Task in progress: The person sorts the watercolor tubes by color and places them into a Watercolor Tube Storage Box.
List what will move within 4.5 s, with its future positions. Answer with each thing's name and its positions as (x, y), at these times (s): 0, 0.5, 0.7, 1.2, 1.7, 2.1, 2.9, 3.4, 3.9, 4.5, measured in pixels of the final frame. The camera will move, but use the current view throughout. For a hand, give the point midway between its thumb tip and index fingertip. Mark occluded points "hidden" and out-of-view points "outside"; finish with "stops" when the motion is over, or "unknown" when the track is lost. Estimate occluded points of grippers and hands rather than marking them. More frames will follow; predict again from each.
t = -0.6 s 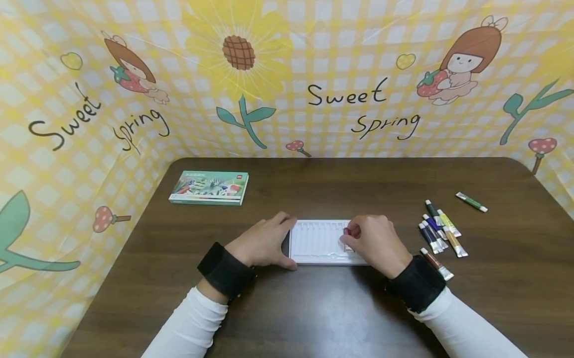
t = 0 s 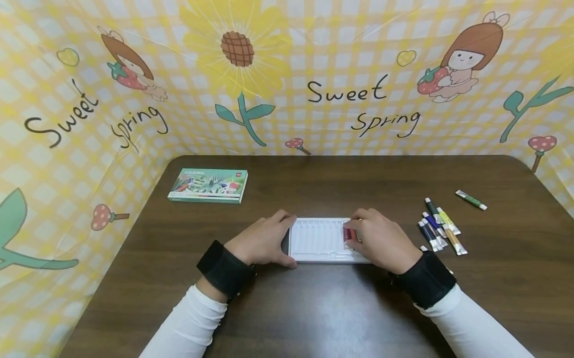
right hand: (338, 237) (336, 238) (336, 237) (349, 224) (428, 220) (437, 234) (449, 230) stops

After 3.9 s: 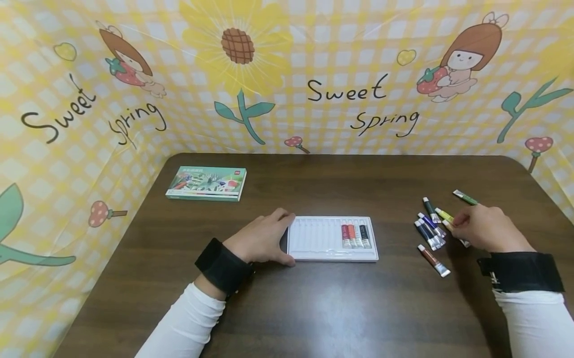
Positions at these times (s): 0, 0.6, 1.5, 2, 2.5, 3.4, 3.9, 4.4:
ochre yellow paint tube: (457, 234) (458, 233) (447, 224) (435, 225) (406, 228) (357, 227) (344, 232) (340, 233)
right hand: (444, 229) (444, 228) (431, 222) (420, 223) (394, 226) (342, 228) (333, 230) (330, 232)

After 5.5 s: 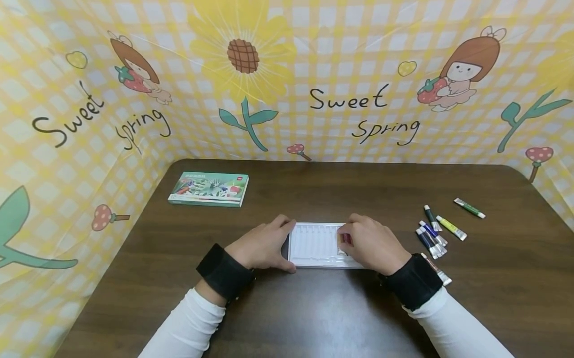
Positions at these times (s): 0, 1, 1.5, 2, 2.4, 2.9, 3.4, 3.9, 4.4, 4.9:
brown paint tube: (435, 268) (435, 268) (435, 268) (435, 267) (423, 261) (423, 259) (423, 258) (423, 258) (414, 253) (377, 235)
right hand: (333, 243) (358, 229) (399, 243) (409, 253) (401, 250) (403, 252) (403, 251) (403, 250) (394, 245) (360, 229)

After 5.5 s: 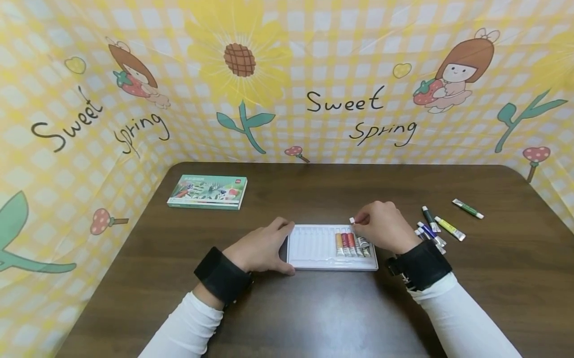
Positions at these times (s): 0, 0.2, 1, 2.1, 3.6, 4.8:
brown paint tube: (360, 233) (348, 235) (338, 240) stops
right hand: (344, 225) (333, 228) (326, 232) (323, 243) (362, 214) (456, 200)

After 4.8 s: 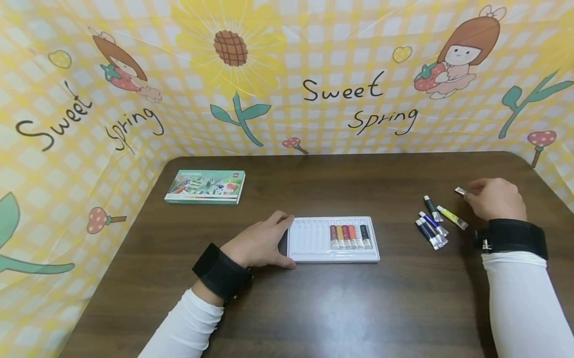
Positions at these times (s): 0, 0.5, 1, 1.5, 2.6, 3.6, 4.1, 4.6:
green paint tube: (467, 195) (467, 198) (464, 200) (461, 202) (461, 204) (458, 201) (447, 199) (443, 200)
right hand: (458, 190) (458, 197) (453, 199) (456, 200) (452, 201) (447, 198) (435, 196) (431, 196)

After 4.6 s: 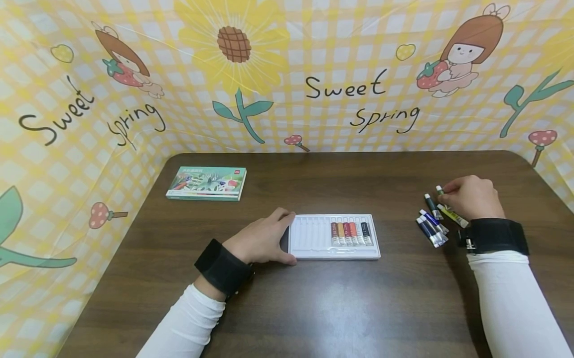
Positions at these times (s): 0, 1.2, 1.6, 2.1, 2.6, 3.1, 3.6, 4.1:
green paint tube: (444, 198) (416, 198) (395, 202) (366, 211) (341, 221) (333, 228) (328, 232) (328, 232)
right hand: (432, 195) (403, 194) (383, 198) (353, 209) (329, 219) (321, 226) (320, 227) (319, 232)

